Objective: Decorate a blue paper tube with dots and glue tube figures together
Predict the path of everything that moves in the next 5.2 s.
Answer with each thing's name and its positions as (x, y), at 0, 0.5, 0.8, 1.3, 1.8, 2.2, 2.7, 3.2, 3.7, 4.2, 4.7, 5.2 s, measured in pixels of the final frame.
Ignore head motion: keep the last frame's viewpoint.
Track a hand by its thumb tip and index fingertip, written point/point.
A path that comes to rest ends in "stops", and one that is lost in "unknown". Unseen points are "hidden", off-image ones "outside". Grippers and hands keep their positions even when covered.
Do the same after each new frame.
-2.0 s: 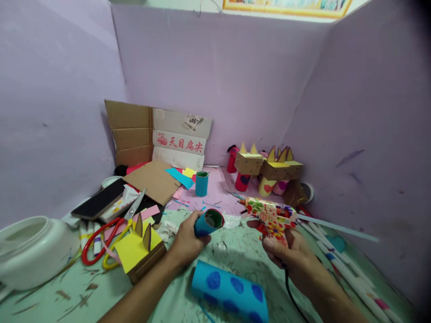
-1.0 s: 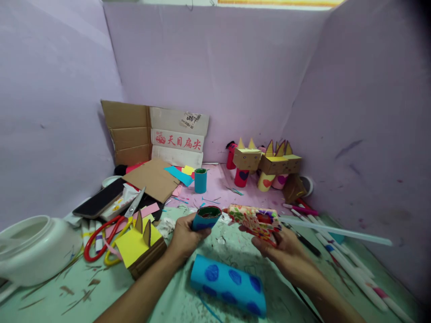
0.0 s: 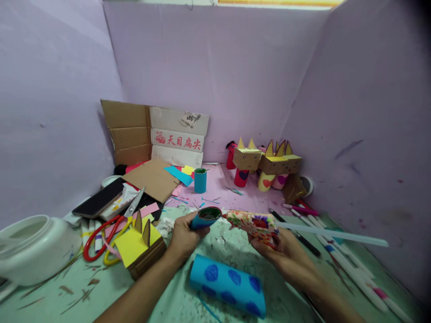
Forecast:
colorful patterned hot glue gun: (256, 224) (255, 225) (254, 226) (252, 230) (249, 234) (247, 234) (247, 236) (255, 228) (256, 222) (255, 226) stops
left hand: (211, 229)/(213, 217) (210, 229)/(213, 215) (208, 228)/(212, 214) (207, 228)/(209, 211) (207, 227)/(210, 211) (206, 228)/(211, 212) (206, 229)/(212, 213) (207, 226)/(209, 210) (206, 227)/(209, 212) (208, 229)/(212, 215) stops
right hand: (248, 240)/(253, 245) (248, 240)/(250, 243) (248, 241)/(247, 242) (246, 246)/(248, 251) (244, 249)/(236, 246) (241, 253)/(235, 252) (238, 254)/(234, 255) (248, 242)/(245, 244) (249, 236)/(243, 233) (246, 239)/(243, 242) (247, 240)/(251, 250) (245, 242)/(253, 252)

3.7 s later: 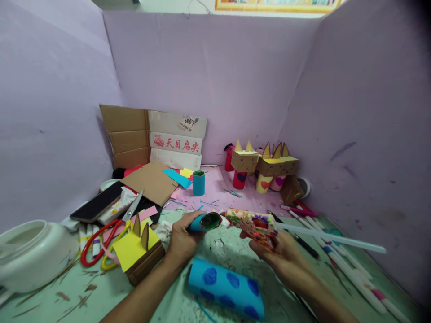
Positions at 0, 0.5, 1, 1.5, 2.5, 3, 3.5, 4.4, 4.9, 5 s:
colorful patterned hot glue gun: (254, 224) (253, 228) (254, 229) (252, 229) (253, 231) (250, 237) (249, 236) (255, 227) stops
right hand: (247, 238)/(241, 235) (244, 242)/(241, 244) (245, 242)/(250, 252) (243, 245)/(251, 255) (244, 245)/(254, 256) (242, 250)/(246, 257) (243, 252)/(253, 259) (249, 242)/(253, 246) stops

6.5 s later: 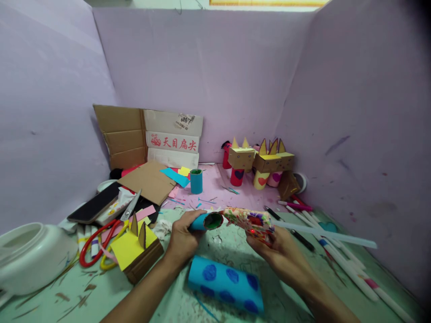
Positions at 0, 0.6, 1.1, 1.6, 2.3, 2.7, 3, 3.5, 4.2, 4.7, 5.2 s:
short blue paper tube with a dark blue heart: (205, 222) (204, 225) (202, 217) (197, 216) (199, 216) (194, 212) (195, 214) (194, 209) (237, 214) (230, 218) (239, 213)
colorful patterned hot glue gun: (252, 222) (245, 227) (260, 216) (258, 209) (244, 230) (253, 212) (254, 218) (259, 219) stops
cardboard cat head with yellow top: (137, 251) (137, 251) (137, 251) (137, 251) (137, 251) (137, 251) (137, 251) (137, 251) (137, 251) (148, 257) (214, 171)
left hand: (204, 229)/(208, 214) (207, 231)/(212, 216) (206, 228)/(206, 215) (203, 226)/(201, 211) (195, 222)/(198, 207) (204, 222)/(198, 213) (204, 225)/(198, 213) (205, 212)/(203, 201) (118, 265)/(123, 241) (138, 269)/(147, 221) (215, 170)/(202, 157)
right hand: (246, 237)/(251, 244) (239, 241)/(232, 239) (250, 229)/(248, 230) (253, 214)/(257, 223) (241, 241)/(237, 238) (250, 218)/(257, 230) (252, 218)/(252, 217) (190, 248)/(201, 197) (225, 224)/(228, 213) (218, 232)/(227, 209) (222, 226)/(235, 209)

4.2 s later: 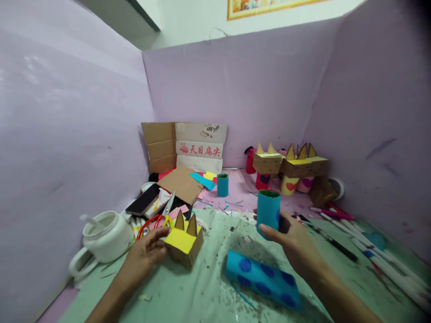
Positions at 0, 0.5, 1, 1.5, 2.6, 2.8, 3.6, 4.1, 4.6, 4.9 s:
short blue paper tube with a dark blue heart: (268, 214) (261, 217) (269, 213) (259, 218) (262, 221) (262, 220) (262, 222) stops
cardboard cat head with yellow top: (184, 242) (192, 244) (250, 173) (256, 179) (267, 190) (265, 190) (264, 188) (268, 191) (268, 193) (258, 193)
left hand: (170, 247)/(169, 230) (188, 250)/(186, 216) (252, 172)/(235, 162) (257, 177)/(241, 165) (266, 188)/(251, 167) (264, 188)/(251, 167) (259, 183)/(250, 169) (264, 186)/(256, 167) (263, 188)/(259, 171) (252, 189)/(244, 176)
right hand: (257, 221)/(259, 213) (251, 228)/(257, 210) (253, 224)/(264, 210) (250, 227)/(258, 214) (251, 229)/(251, 215) (251, 229)/(251, 215) (251, 228)/(257, 223) (251, 230)/(255, 222) (252, 230)/(255, 221) (252, 229)/(250, 216)

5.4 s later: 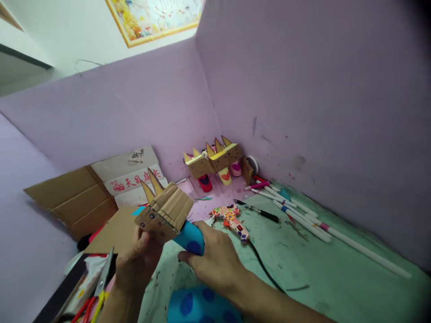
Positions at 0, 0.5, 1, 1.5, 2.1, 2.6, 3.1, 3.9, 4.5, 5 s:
short blue paper tube with a dark blue heart: (189, 239) (190, 247) (189, 246) (191, 244) (201, 247) (201, 250) (182, 264) (170, 248) (174, 256) (176, 259)
cardboard cat head with yellow top: (166, 212) (159, 217) (162, 219) (167, 219) (173, 226) (197, 205) (179, 224) (159, 220) (172, 218) (174, 225)
left hand: (145, 227)/(156, 201) (146, 217)/(149, 198) (149, 216)/(150, 196) (154, 220)/(154, 197) (172, 235)/(175, 206) (163, 256)/(161, 212) (196, 281)/(193, 249) (182, 265)/(178, 245) (156, 242)/(174, 246) (159, 241)/(174, 254)
right hand: (179, 258)/(185, 234) (178, 271)/(191, 259) (179, 271)/(193, 261) (178, 268)/(196, 258) (188, 269)/(193, 254) (188, 258)/(184, 239) (164, 291)/(171, 257) (152, 237)/(159, 207) (163, 227)/(170, 199) (167, 243)/(171, 211)

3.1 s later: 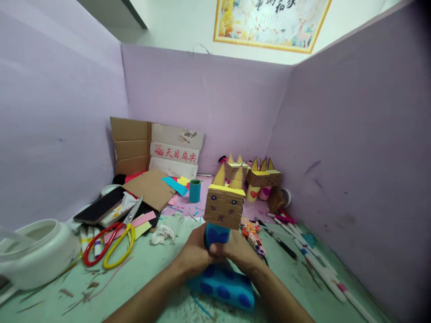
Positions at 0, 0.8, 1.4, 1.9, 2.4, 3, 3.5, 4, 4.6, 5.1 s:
short blue paper tube with a dark blue heart: (217, 237) (202, 220) (203, 228) (201, 231) (196, 232) (206, 218) (218, 211) (189, 184) (215, 203) (215, 205)
cardboard cat head with yellow top: (224, 206) (214, 195) (222, 199) (219, 205) (220, 207) (228, 198) (204, 214) (191, 210) (207, 232) (207, 233)
left hand: (225, 256)/(225, 232) (211, 239)/(208, 221) (192, 209)/(204, 221) (190, 210)/(200, 227) (188, 207)/(197, 227) (181, 202)/(200, 214) (203, 237)/(196, 197) (189, 221)/(188, 193) (203, 240)/(204, 207) (201, 243)/(204, 212)
right hand: (210, 247)/(205, 228) (215, 204)/(208, 184) (219, 202)/(220, 184) (213, 215)/(214, 193) (216, 216)/(217, 197) (230, 196)/(227, 190) (211, 203)/(198, 218) (223, 197)/(220, 222) (204, 224)/(208, 196) (206, 223)/(207, 205)

